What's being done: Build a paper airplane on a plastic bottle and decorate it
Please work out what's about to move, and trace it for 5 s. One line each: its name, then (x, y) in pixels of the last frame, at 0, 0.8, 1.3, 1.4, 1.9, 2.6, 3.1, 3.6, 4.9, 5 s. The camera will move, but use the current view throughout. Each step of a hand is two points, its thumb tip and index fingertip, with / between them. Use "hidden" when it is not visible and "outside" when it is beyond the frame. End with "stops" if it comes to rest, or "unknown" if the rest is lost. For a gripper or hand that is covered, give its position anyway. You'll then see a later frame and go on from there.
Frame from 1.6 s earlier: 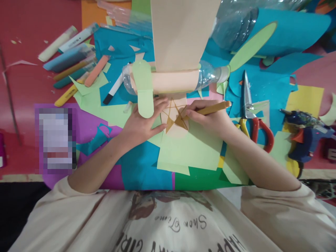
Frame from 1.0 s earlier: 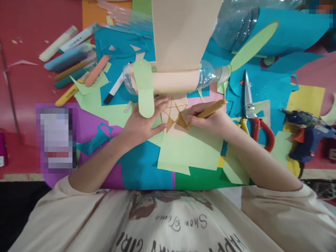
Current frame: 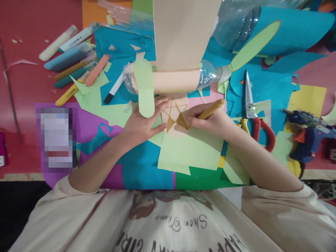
mustard-yellow marker: (208, 112) (219, 106) (201, 110) (200, 111) (198, 114) (198, 116) (199, 111) (200, 111) (200, 117) (200, 117)
right hand: (190, 122)/(196, 126) (186, 107)/(189, 114) (185, 112)/(182, 110) (185, 113)/(182, 111) (184, 116)/(180, 115) (185, 119)/(179, 118) (186, 114)/(180, 113) (186, 113)/(181, 112) (186, 120)/(183, 122) (186, 120)/(184, 122)

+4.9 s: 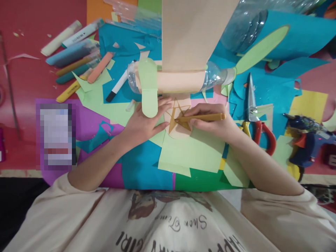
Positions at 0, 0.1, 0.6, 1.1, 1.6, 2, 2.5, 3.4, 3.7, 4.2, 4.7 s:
mustard-yellow marker: (203, 118) (203, 118) (210, 113) (204, 111) (203, 117) (203, 116) (206, 118) (204, 112) (204, 116) (207, 112) (205, 117)
right hand: (188, 121)/(185, 122) (188, 121)/(186, 123) (190, 116)/(190, 119) (190, 112)/(186, 112) (189, 118)/(184, 118) (188, 118)/(184, 119) (190, 120)/(190, 124) (187, 111)/(192, 112) (186, 116)/(191, 118) (190, 110)/(194, 114) (188, 115)/(193, 119)

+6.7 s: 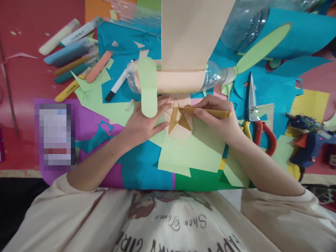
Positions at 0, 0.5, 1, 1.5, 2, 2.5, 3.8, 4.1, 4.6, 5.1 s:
right hand: (193, 109)/(195, 114) (190, 116)/(196, 122) (191, 114)/(196, 121) (191, 117)/(198, 122) (191, 116)/(197, 122) (192, 115)/(197, 121) (195, 109)/(197, 114) (192, 112)/(196, 119) (193, 111)/(196, 117) (194, 108)/(198, 115)

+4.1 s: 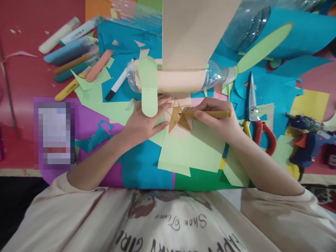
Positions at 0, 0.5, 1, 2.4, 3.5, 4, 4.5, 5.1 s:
mustard-yellow marker: (208, 114) (208, 113) (212, 111) (212, 112) (215, 111) (218, 108) (206, 104) (203, 104)
left hand: (168, 121)/(172, 104) (167, 122)/(172, 104) (168, 122)/(173, 105) (167, 122)/(172, 105) (167, 122)/(172, 105) (167, 122)/(172, 105) (167, 122)/(171, 97) (166, 122)/(170, 96)
right hand: (192, 111)/(196, 118) (194, 111)/(197, 117) (194, 108)/(198, 115) (196, 110)/(200, 117) (198, 108)/(201, 117) (202, 108)/(204, 114) (192, 103)/(191, 100) (190, 104)/(187, 102)

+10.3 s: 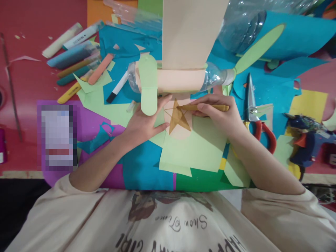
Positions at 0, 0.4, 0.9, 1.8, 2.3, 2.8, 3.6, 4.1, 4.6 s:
mustard-yellow marker: (206, 108) (207, 108) (218, 103) (212, 114) (209, 114) (209, 113) (212, 113) stops
left hand: (167, 123)/(171, 97) (167, 123)/(171, 97) (167, 123)/(171, 99) (175, 137)/(182, 125) stops
right hand: (192, 105)/(191, 107) (193, 104)/(192, 107) (204, 96)/(198, 99) (191, 112)/(190, 113) (189, 112)/(188, 113) (189, 112)/(188, 114) (192, 110)/(193, 113) (191, 111)/(193, 114) (191, 112)/(193, 116)

